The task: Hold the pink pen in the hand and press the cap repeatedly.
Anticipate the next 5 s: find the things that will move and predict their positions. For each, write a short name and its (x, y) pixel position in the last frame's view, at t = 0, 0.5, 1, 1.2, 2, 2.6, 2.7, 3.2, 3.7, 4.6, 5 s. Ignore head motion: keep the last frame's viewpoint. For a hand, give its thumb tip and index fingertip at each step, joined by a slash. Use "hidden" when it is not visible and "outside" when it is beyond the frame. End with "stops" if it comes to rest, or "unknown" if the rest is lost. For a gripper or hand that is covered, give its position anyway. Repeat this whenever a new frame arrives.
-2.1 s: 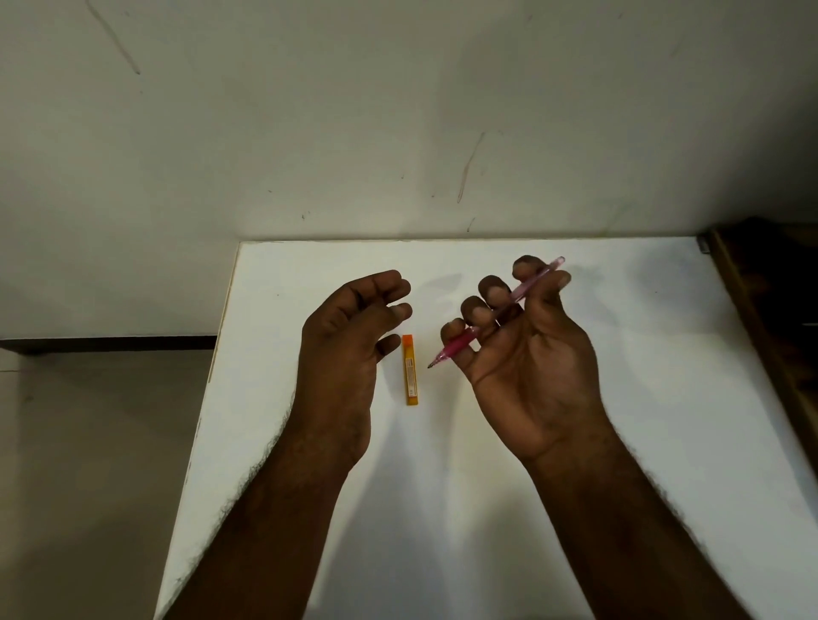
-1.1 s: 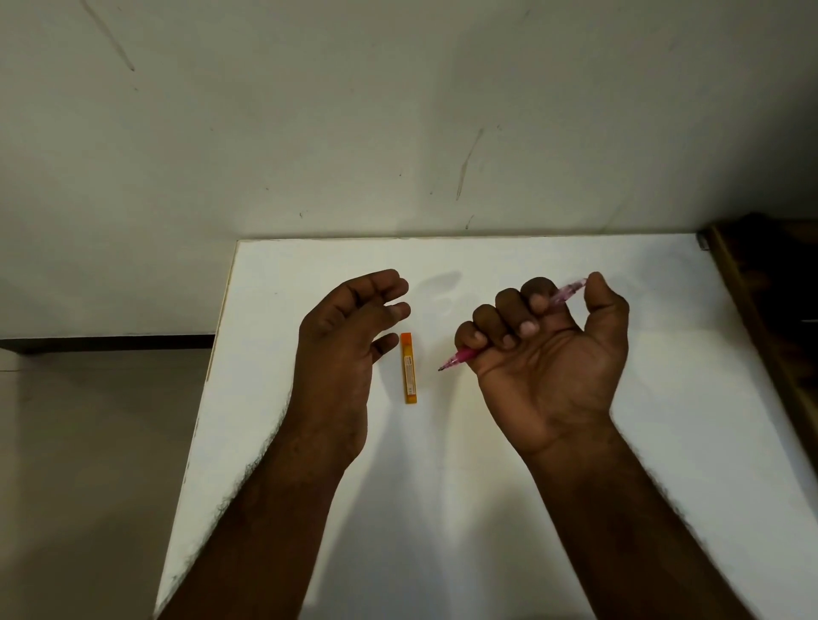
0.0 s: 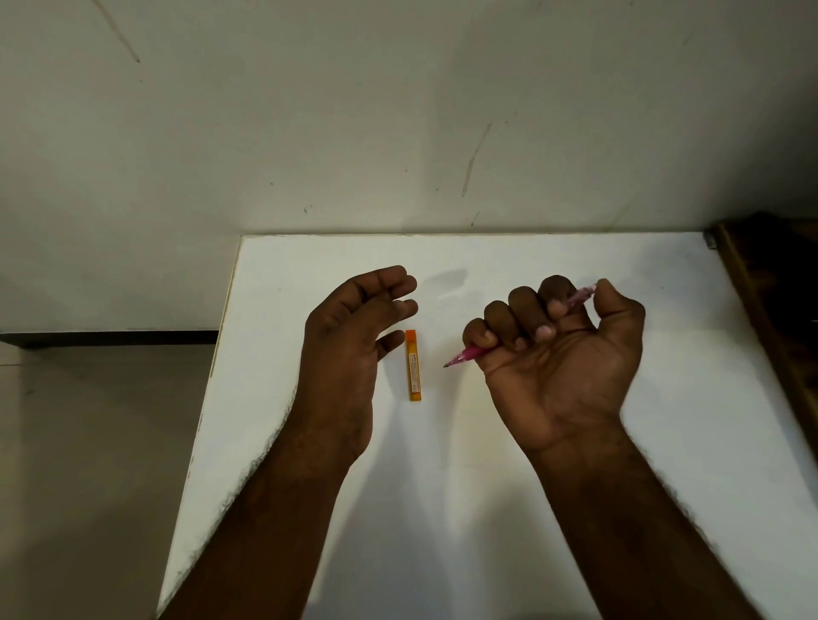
right hand: (587, 279)/(551, 316) (592, 278)/(557, 315) (592, 273)/(554, 306) (593, 273)/(556, 307) (584, 277)/(543, 308) (579, 277)/(544, 310) (583, 276)/(540, 307) (577, 280)/(537, 303) (592, 281)/(553, 308) (588, 282)/(551, 315) (589, 281)/(547, 312)

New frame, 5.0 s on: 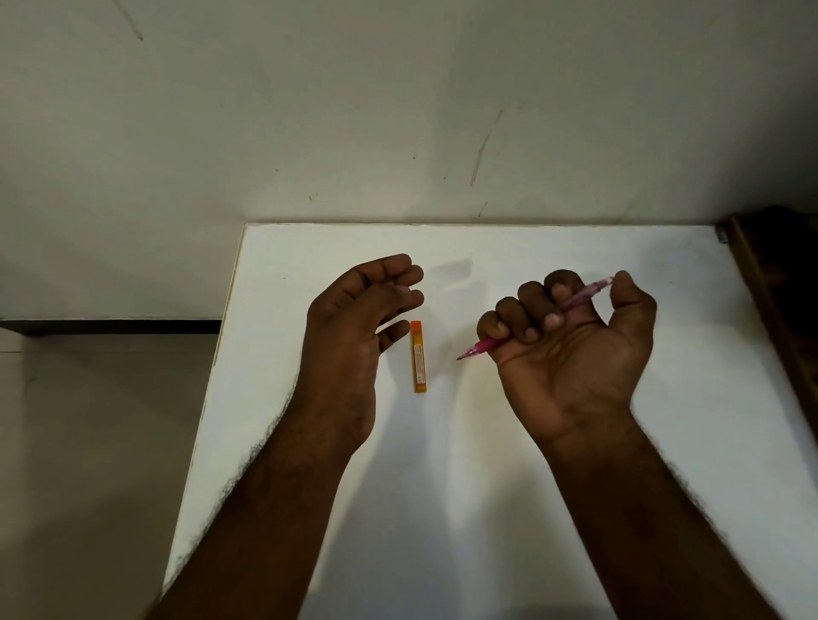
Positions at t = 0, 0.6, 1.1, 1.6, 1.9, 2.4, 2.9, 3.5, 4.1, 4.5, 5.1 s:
right hand: (601, 272)/(557, 303) (603, 277)/(566, 306) (597, 277)/(560, 303) (593, 272)/(557, 305) (592, 267)/(549, 301) (585, 260)/(537, 300) (583, 260)/(538, 299) (592, 258)/(553, 295) (587, 264)/(554, 302) (583, 266)/(554, 307) (589, 267)/(557, 309)

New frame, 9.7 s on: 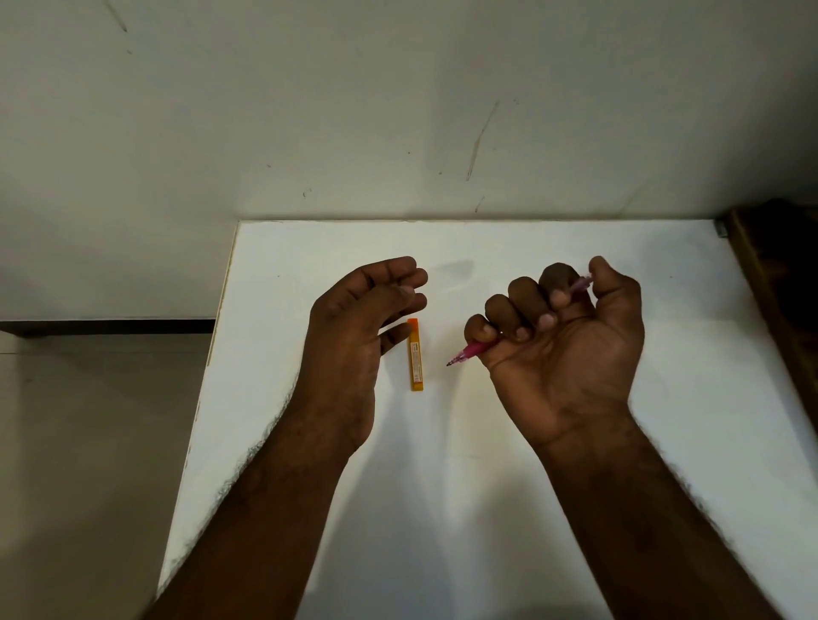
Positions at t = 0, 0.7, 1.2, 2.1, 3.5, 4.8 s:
pink mechanical pen: (520, 321) (521, 318) (516, 317) (520, 319) (519, 304) (523, 303)
right hand: (584, 260)/(558, 308) (588, 252)/(551, 303) (579, 251)/(543, 301) (581, 257)/(552, 305) (570, 238)/(519, 296) (572, 245)/(526, 296)

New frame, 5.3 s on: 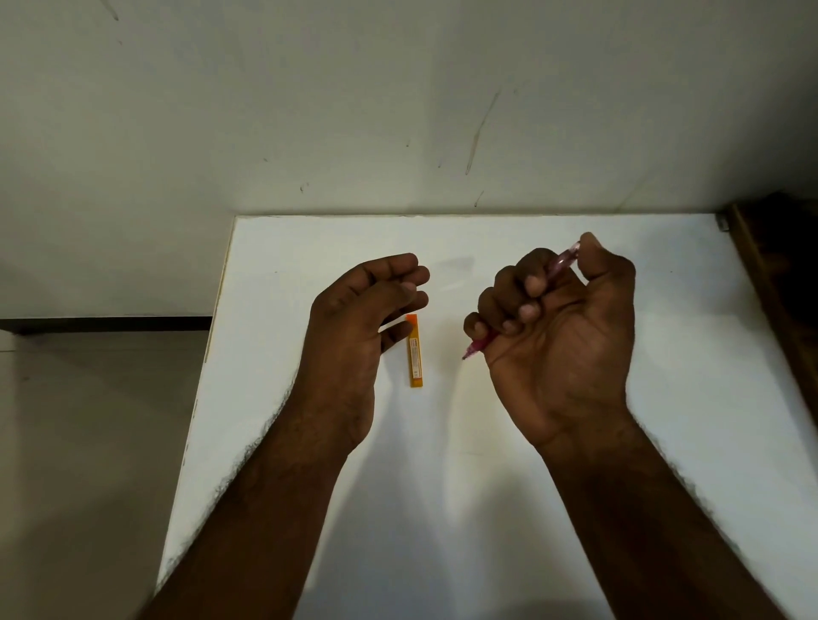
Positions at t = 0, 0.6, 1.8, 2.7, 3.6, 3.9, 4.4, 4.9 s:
pink mechanical pen: (523, 299) (527, 293) (526, 300) (527, 305) (509, 308) (517, 307) stops
right hand: (573, 239)/(527, 290) (580, 230)/(529, 286) (595, 245)/(543, 295) (592, 251)/(548, 295) (562, 247)/(520, 304) (574, 249)/(535, 302) (583, 250)/(542, 302) (581, 253)/(545, 305)

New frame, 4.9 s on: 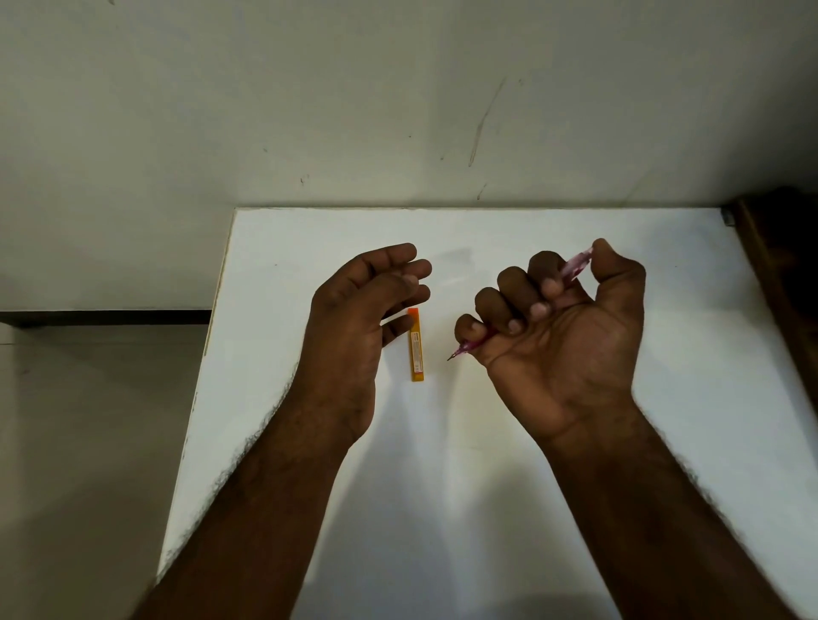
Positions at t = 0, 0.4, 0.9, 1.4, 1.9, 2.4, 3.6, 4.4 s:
pink mechanical pen: (521, 303) (523, 302) (516, 304) (522, 304) (522, 303) (547, 302) (553, 300) (544, 295)
left hand: (403, 277)/(416, 251) (402, 278)/(415, 252) (403, 280)/(416, 253) (405, 280)/(417, 254) (404, 282)/(416, 255) (446, 363)/(431, 279) (453, 319)/(429, 263) (384, 267)/(378, 248)
right hand: (585, 244)/(548, 297) (587, 245)/(545, 292) (576, 244)/(539, 296) (584, 245)/(547, 295) (586, 246)/(546, 292) (618, 252)/(584, 291) (627, 255)/(587, 293) (608, 256)/(563, 272)

